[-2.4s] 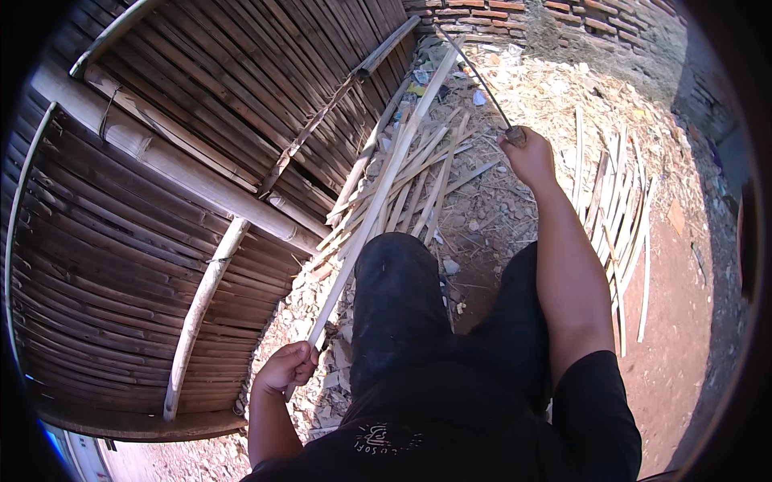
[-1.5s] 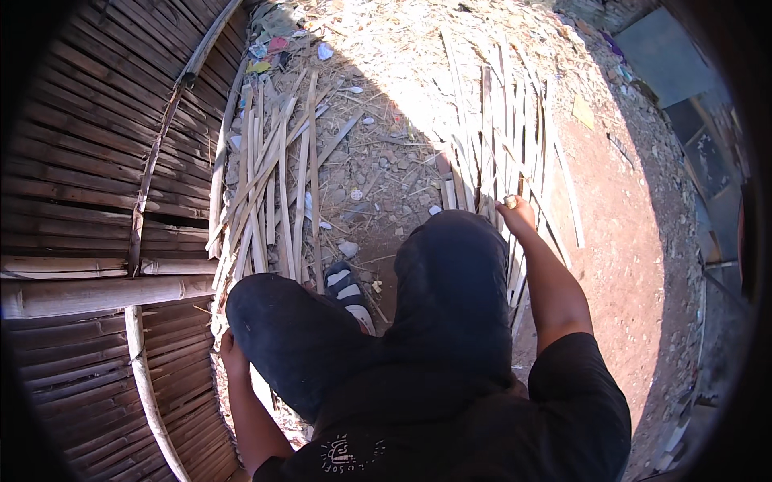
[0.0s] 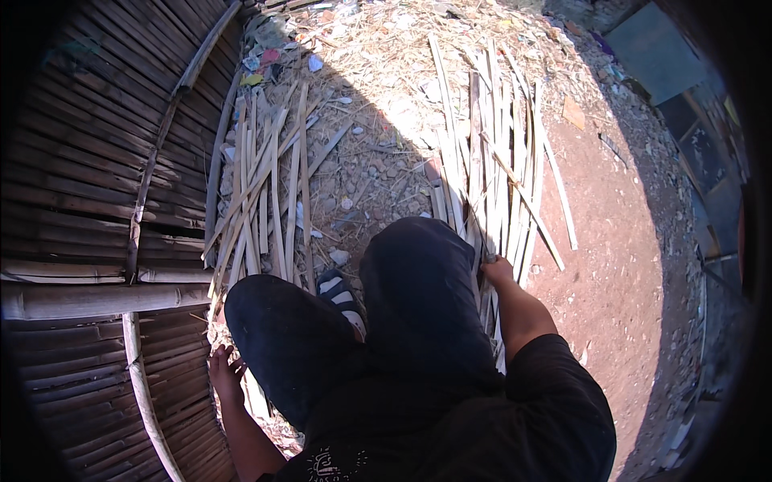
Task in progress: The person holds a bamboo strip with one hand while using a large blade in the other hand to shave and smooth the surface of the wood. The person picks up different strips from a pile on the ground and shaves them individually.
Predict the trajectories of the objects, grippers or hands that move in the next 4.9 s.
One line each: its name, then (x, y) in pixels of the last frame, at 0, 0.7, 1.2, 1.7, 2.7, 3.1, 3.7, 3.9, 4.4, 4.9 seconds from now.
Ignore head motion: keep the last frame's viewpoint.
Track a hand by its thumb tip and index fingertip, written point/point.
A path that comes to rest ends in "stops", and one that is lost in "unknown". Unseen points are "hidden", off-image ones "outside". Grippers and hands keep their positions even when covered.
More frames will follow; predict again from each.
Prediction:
machete with wooden handle: (485, 217) (537, 180) (595, 57) outside (227, 223) (237, 256) (242, 203) (248, 262) (246, 243) (248, 177)
wide pale bamboo strip: hidden (522, 212) (531, 93) (321, 33) (247, 157) (251, 163) (250, 155) (252, 154) (266, 144) (274, 131)
left hand: (220, 348)/(223, 344) (208, 338)/(210, 331) (267, 306)/(256, 278) (363, 240)/(337, 206) (268, 307)/(257, 305) (269, 307)/(257, 303) (268, 303)/(253, 300) (269, 304)/(256, 302) (273, 305)/(258, 301) (274, 307)/(261, 301)
right hand: (482, 266)/(489, 261) (519, 252)/(523, 251) (529, 123)/(537, 122) (312, 53)/(328, 50) (314, 212)/(304, 192) (316, 232)/(302, 212) (314, 206)/(318, 185) (317, 237)/(306, 217) (314, 232)/(315, 208) (323, 188)/(330, 163)

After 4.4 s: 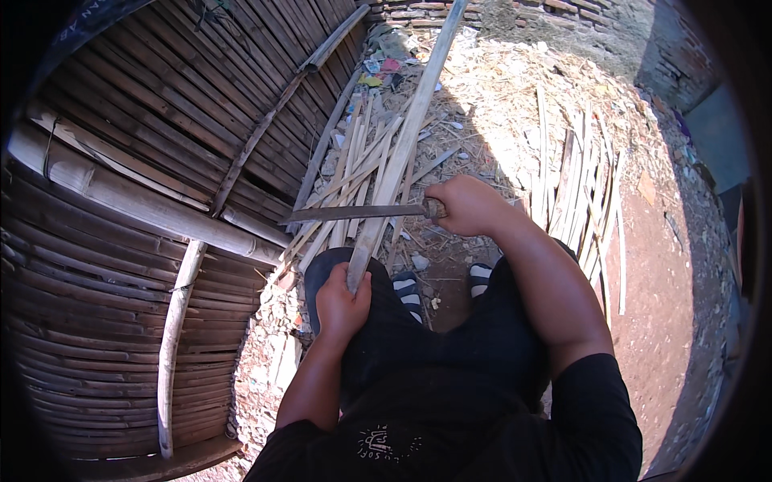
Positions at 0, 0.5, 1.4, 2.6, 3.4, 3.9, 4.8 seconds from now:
machete with wooden handle: (364, 212) (387, 156) (363, 234) (417, 118) (392, 154) (451, 116) (401, 145)
wide pale bamboo strip: (408, 136) (419, 127) (403, 131) (420, 114) (421, 120) (435, 125) (421, 120)
right hand: (430, 221)/(435, 203) (450, 186)/(460, 169) (445, 212)/(434, 196) (463, 164)/(475, 156) (454, 185)/(458, 169) (473, 159)/(486, 150) (461, 181)/(466, 166)

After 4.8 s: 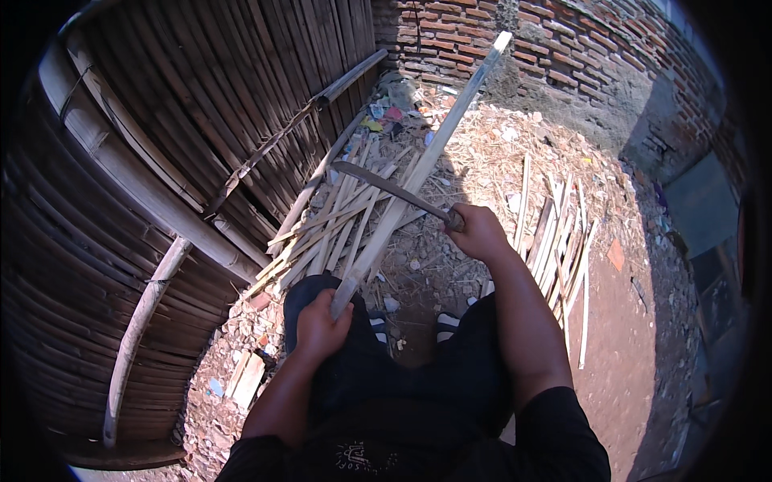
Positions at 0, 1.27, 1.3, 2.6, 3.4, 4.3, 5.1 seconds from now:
machete with wooden handle: (398, 192) (467, 143) (474, 142) (397, 192) (409, 188) (353, 268) (423, 173)
wide pale bamboo strip: (421, 172) (437, 183) (440, 185) (416, 200) (413, 198) (405, 199) (378, 178)
left hand: (350, 306)/(337, 296) (354, 310)/(342, 299) (354, 310)/(343, 299) (341, 320)/(328, 308) (341, 319)/(327, 306) (338, 318)/(327, 306) (305, 289)/(288, 277)
right hand: (445, 232)/(452, 219) (481, 204)/(491, 198) (487, 200)/(497, 196) (443, 236)/(449, 223) (447, 232)/(455, 216) (422, 271)/(416, 254) (452, 222)/(464, 212)

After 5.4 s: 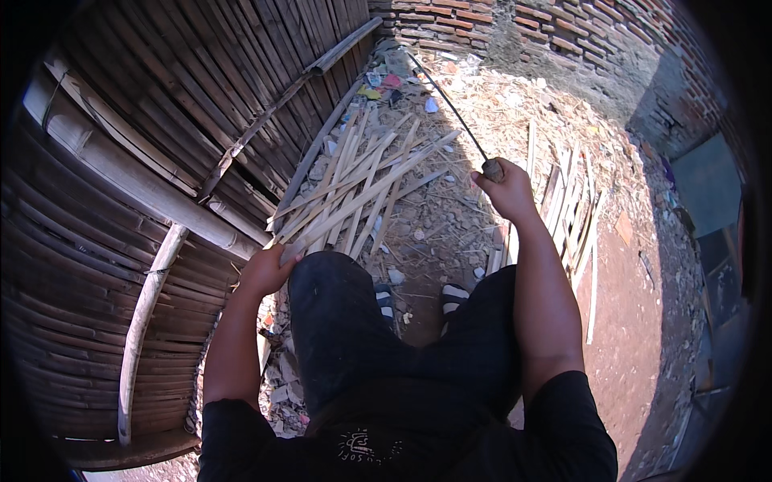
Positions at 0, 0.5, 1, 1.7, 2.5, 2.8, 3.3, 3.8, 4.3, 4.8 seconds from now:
machete with wooden handle: (456, 111) (474, 111) (466, 112) (455, 113) (439, 105) (442, 107) (445, 106) (434, 111) (438, 108) (431, 115)
wide pale bamboo strip: (368, 194) (323, 216) (354, 237) (362, 240) (367, 242) (358, 237) (349, 233) (352, 230) (304, 221) (278, 221)
left hand: (299, 258)/(281, 256) (266, 292)/(249, 296) (276, 330)/(260, 331) (277, 324)/(259, 322) (282, 316)/(264, 313) (284, 312)/(266, 311) (290, 321)/(273, 322) (293, 322)/(278, 323) (276, 341)/(266, 346) (230, 354)/(215, 359)
right hand: (472, 175)/(485, 174) (485, 177)/(495, 177) (479, 178)/(490, 178) (467, 174)/(480, 167) (459, 171)/(470, 162) (461, 173)/(473, 163) (465, 174)/(477, 166) (460, 175)/(473, 166) stops

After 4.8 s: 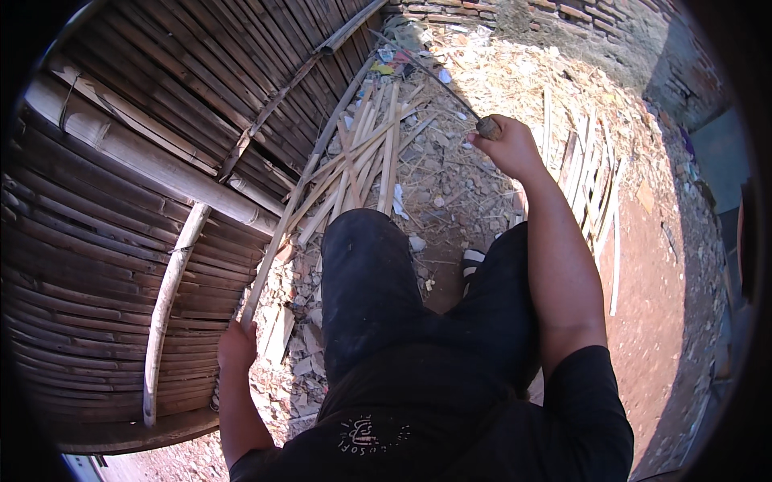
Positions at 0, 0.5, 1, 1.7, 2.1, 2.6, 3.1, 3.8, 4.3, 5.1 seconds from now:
machete with wooden handle: (435, 78) (437, 79) (446, 88) (442, 85) (444, 92) (438, 92) (436, 96) (362, 189) (354, 203) (366, 195)
wide pale bamboo strip: (297, 193) (312, 199) (335, 196) (347, 199) (368, 205) (373, 207) (349, 211) (409, 141) (408, 150) (411, 159)
left hand: (253, 325)/(238, 331) (232, 330)/(214, 334) (286, 288)/(270, 295) (305, 282)/(290, 291) (308, 283)/(290, 290) (309, 297)/(291, 302) (289, 315)/(274, 320) (341, 267)/(321, 262) (348, 270)/(328, 265) (351, 270)/(332, 264)
right hand: (468, 138)/(482, 131) (467, 137)/(480, 127) (473, 140)/(485, 134) (474, 140)/(488, 134) (476, 145)/(489, 140) (474, 145)/(487, 135) (473, 150)/(486, 142) (432, 198)/(433, 181) (420, 209)/(418, 193) (429, 206)/(430, 190)

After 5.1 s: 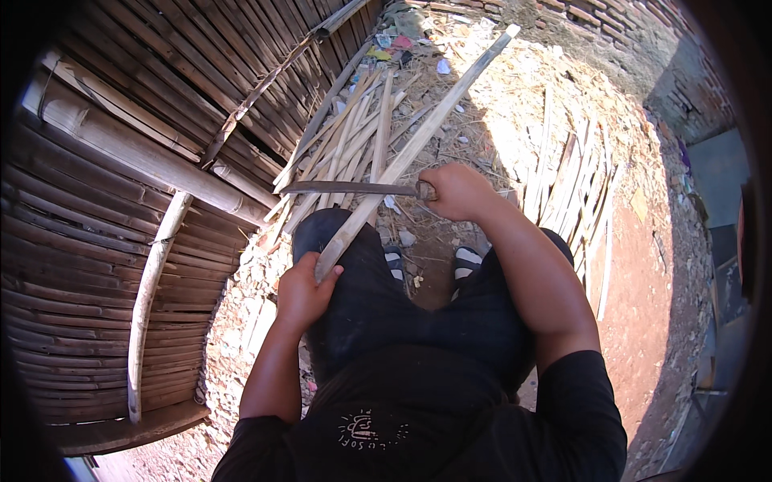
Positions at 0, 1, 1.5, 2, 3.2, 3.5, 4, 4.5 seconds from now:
machete with wooden handle: (359, 188) (404, 122) (358, 210) (353, 221) (371, 164) (366, 180) (348, 223) (384, 157)
right hand: (426, 203)/(428, 186) (448, 170)/(457, 153) (428, 209)/(427, 189) (423, 219)/(422, 199) (433, 195)/(439, 177) (431, 202)/(432, 184) (422, 221)/(421, 203) (441, 190)/(448, 174)

